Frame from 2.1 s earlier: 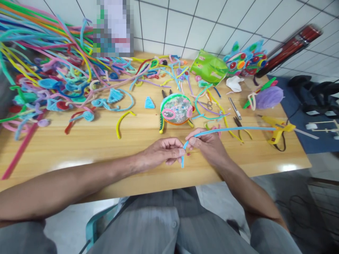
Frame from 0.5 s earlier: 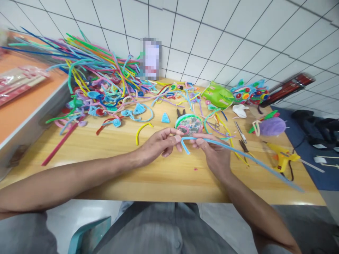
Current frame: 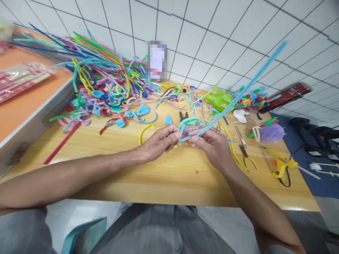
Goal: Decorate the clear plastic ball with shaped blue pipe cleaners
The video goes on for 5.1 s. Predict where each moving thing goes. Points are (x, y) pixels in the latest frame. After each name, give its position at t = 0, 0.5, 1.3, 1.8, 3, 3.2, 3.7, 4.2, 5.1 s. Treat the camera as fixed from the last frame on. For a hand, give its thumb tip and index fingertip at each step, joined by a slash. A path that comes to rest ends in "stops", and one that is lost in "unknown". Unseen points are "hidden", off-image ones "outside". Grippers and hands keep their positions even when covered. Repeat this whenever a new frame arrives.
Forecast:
long light-blue pipe cleaner: (233, 103) (220, 82) (262, 91) (239, 92) (223, 90) (224, 91) (229, 87) (228, 90) (217, 87)
small blue pipe-cleaner triangle: (168, 121) (168, 121) (178, 109) (190, 113) (188, 116) (189, 115) (191, 116) (189, 117) (194, 121)
left hand: (184, 134)/(178, 141) (164, 121)/(165, 119) (180, 106)/(171, 108) (195, 114)/(188, 109) (187, 115)/(188, 111) (191, 116)/(189, 112) (194, 116)/(189, 113) (191, 115)/(186, 114) (199, 120)/(193, 119)
right hand: (188, 137)/(189, 138) (195, 112)/(201, 121) (206, 113)/(202, 115) (202, 115)/(199, 123) (196, 117)/(195, 124) (196, 116)/(196, 124) (197, 116)/(198, 125) (194, 120)/(196, 120) (195, 122)/(203, 118)

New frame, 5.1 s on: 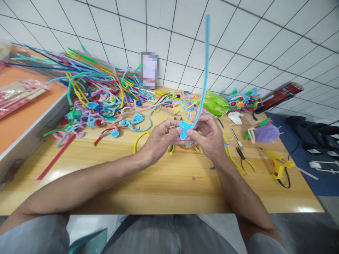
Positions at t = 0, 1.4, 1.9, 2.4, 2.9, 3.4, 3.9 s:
long light-blue pipe cleaner: (204, 95) (225, 103) (217, 101) (229, 104) (225, 104) (229, 111) (222, 110)
left hand: (188, 129)/(184, 127) (191, 133)/(184, 129) (192, 133)/(186, 129) (192, 133)/(185, 129) (191, 133)/(185, 130) (193, 139)/(185, 133) (191, 141)/(185, 135)
right hand: (185, 130)/(193, 126) (186, 134)/(195, 128) (194, 132)/(194, 128) (191, 132)/(193, 128) (189, 129)/(192, 127) (186, 129)/(190, 129) (186, 131)/(189, 129)

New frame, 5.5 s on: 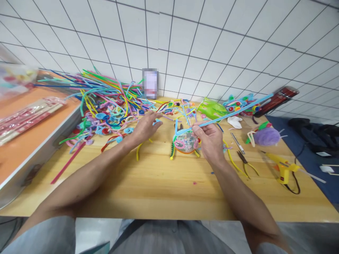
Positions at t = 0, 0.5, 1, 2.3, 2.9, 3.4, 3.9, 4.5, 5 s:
long light-blue pipe cleaner: (221, 118) (224, 122) (242, 137) (250, 155) (230, 159) (228, 152) (222, 153) (223, 155) (223, 147)
left hand: (162, 122)/(164, 120) (186, 133)/(185, 136) (191, 152)/(186, 151) (203, 158)/(199, 145) (192, 146)/(191, 142) (194, 146)/(190, 150) (192, 146)/(192, 137) (191, 153)/(194, 143) (199, 162)/(190, 166)
right hand: (192, 125)/(193, 125) (190, 131)/(192, 129) (197, 141)/(198, 139) (207, 151)/(207, 149) (202, 152)/(204, 149) (207, 149)/(208, 148) (206, 150)/(207, 149) (205, 152)/(205, 152) (202, 150)/(204, 147)

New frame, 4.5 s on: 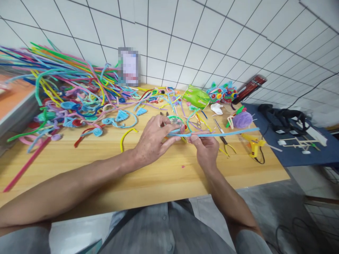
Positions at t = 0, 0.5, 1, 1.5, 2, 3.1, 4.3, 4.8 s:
long light-blue pipe cleaner: (208, 135) (208, 126) (207, 127) (204, 137) (196, 137) (189, 119) (190, 121) (187, 122)
left hand: (178, 137)/(181, 127) (186, 142)/(177, 148) (185, 142)/(177, 147) (179, 133)/(174, 137) (177, 128)/(171, 132) (181, 134)/(178, 136) (177, 144)/(175, 147) (185, 142)/(178, 143)
right hand: (191, 134)/(191, 135) (188, 132)/(190, 129) (187, 132)/(189, 131) (186, 133)/(186, 133) (184, 136)/(183, 130) (183, 133)/(181, 132) (182, 136)/(181, 141) (180, 138)/(182, 141)

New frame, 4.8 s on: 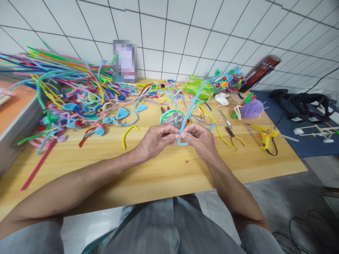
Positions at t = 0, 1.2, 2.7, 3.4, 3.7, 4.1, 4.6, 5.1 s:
long light-blue pipe cleaner: (188, 116) (179, 113) (178, 112) (181, 112) (181, 112) (180, 113) (185, 129) (186, 134)
yellow hot glue gun: (266, 135) (266, 135) (266, 135) (266, 135) (266, 135) (266, 135) (266, 135) (271, 129)
left hand: (186, 137)/(180, 138) (181, 129)/(176, 132) (178, 130)/(173, 132) (182, 134)/(177, 137) (182, 135)/(178, 139) (180, 137)/(176, 139) (184, 149)/(179, 155) (185, 155)/(178, 159)
right hand: (180, 133)/(184, 136) (180, 138)/(179, 138) (187, 133)/(183, 136) (183, 132)/(181, 135) (184, 132)/(183, 137) (182, 132)/(179, 129) (255, 135)/(256, 138) (261, 131)/(262, 134)

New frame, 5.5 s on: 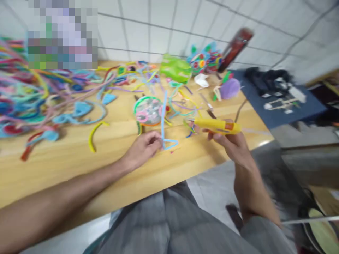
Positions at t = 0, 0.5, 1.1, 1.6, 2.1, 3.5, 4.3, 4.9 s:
yellow hot glue gun: (218, 127) (182, 136) stops
right hand: (210, 133)/(207, 128) (190, 143)/(191, 142) stops

